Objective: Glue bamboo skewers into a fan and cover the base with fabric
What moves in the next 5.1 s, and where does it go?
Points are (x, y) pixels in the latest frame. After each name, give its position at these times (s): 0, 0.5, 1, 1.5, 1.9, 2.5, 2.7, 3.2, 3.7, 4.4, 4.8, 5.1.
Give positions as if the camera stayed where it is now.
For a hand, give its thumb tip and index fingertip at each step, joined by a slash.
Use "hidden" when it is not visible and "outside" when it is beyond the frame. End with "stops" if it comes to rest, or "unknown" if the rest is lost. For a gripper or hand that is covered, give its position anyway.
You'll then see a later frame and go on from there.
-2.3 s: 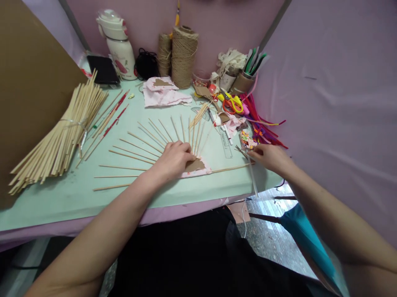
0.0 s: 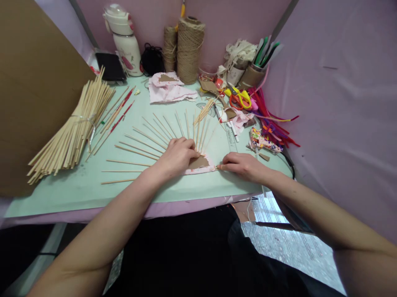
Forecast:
floral hot glue gun: (262, 141) (262, 141) (264, 140) (266, 141) (272, 144) (282, 144) (284, 145) (290, 160) (262, 142) (264, 141) (268, 142) (268, 142)
thin bamboo skewer: (222, 167) (223, 166) (240, 166) (240, 166) (240, 166) (240, 166) (240, 166) (240, 166) (240, 166) (240, 166) (229, 169) (227, 168)
left hand: (160, 156)/(161, 158) (159, 156)/(162, 158) (158, 157)/(163, 157) (158, 157)/(163, 157) (158, 159)/(163, 156) (157, 154)/(162, 154) (152, 148)/(162, 149) (177, 169)/(179, 167) (171, 171)/(174, 171) (171, 173)/(173, 173) (170, 174)/(173, 172) (171, 174)/(175, 170)
right hand: (189, 165)/(180, 167) (197, 162)/(184, 162) (223, 140)/(224, 141) (230, 144)/(227, 137) (239, 147)/(237, 139) (243, 148)/(240, 143) (244, 148)/(239, 146) (242, 164)/(237, 162) (229, 143)/(225, 132) (232, 143)/(226, 130) (189, 162)/(189, 163) (189, 163)/(189, 164)

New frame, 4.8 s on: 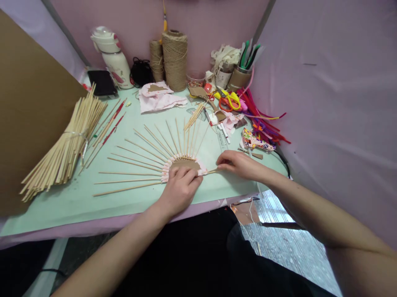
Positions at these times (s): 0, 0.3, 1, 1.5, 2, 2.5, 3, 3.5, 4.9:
left hand: (161, 179)/(165, 177) (162, 179)/(166, 175) (162, 179)/(166, 174) (158, 176)/(163, 174) (158, 175)/(162, 173) (158, 175)/(163, 173) (158, 175)/(164, 173) (154, 170)/(163, 170) (146, 156)/(148, 158)

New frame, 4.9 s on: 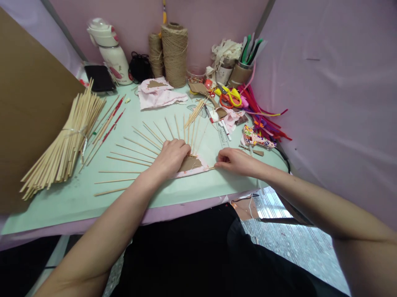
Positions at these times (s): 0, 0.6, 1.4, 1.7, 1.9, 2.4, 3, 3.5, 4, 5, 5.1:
left hand: (148, 153)/(150, 155) (148, 155)/(150, 155) (149, 159)/(150, 156) (148, 158)/(150, 157) (147, 154)/(149, 158) (147, 154)/(149, 159) (159, 167)/(162, 168) (162, 169)/(165, 169) (157, 166)/(164, 166) (159, 168)/(162, 171) (159, 167)/(160, 172)

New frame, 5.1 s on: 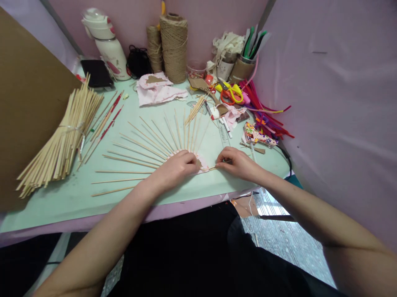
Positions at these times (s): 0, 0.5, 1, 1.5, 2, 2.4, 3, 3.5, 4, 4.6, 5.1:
right hand: (179, 163)/(182, 164) (179, 163)/(181, 164) (179, 163)/(182, 165) (178, 163)/(182, 164) (178, 163)/(181, 164) (179, 164)/(176, 167) stops

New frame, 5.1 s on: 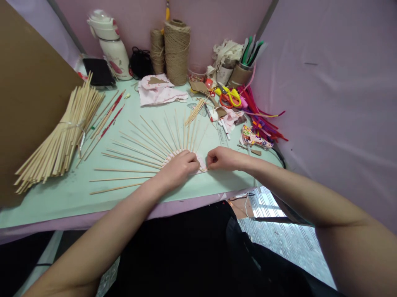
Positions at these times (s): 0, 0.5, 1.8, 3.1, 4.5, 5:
floral hot glue gun: (253, 138) (253, 138) (273, 130) (323, 140) (263, 141) (233, 148)
thin bamboo skewer: (218, 168) (227, 164) stops
right hand: (175, 166)/(173, 167) (207, 144)/(204, 144) (240, 145)/(240, 133) (260, 155)/(260, 144) (206, 149)/(206, 151) (196, 158)/(207, 171)

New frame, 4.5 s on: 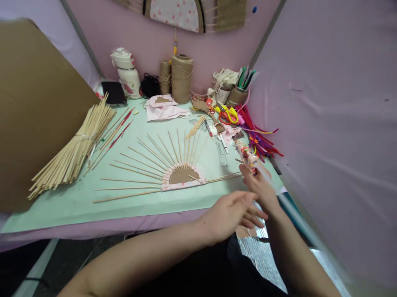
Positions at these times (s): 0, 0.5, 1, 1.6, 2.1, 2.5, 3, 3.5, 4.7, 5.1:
floral hot glue gun: (249, 158) (223, 164) (208, 164) (203, 164) (207, 166) (208, 164) (195, 163) (188, 162) stops
skewer fan with fabric-edged cardboard base: (182, 175) (182, 175) (182, 175) (182, 175) (181, 173) (180, 172) (174, 171) stops
short bamboo stick: (195, 178) (196, 179) (196, 178) (195, 179) (188, 176) (183, 176) (165, 176) (167, 174) stops
left hand: (221, 194)/(226, 203) (154, 176)/(161, 175) (155, 176)/(156, 177) (150, 175)/(154, 179) (143, 175)/(146, 178) (139, 173)/(143, 173) (115, 168)/(120, 164) stops
right hand: (203, 163)/(203, 165) (192, 172)/(204, 184) (180, 172)/(191, 184) (174, 171)/(188, 180) (180, 174)/(192, 185) (181, 172)/(192, 183) (170, 171)/(182, 179) (165, 170)/(179, 180) (167, 171)/(185, 183) (167, 170)/(185, 181)

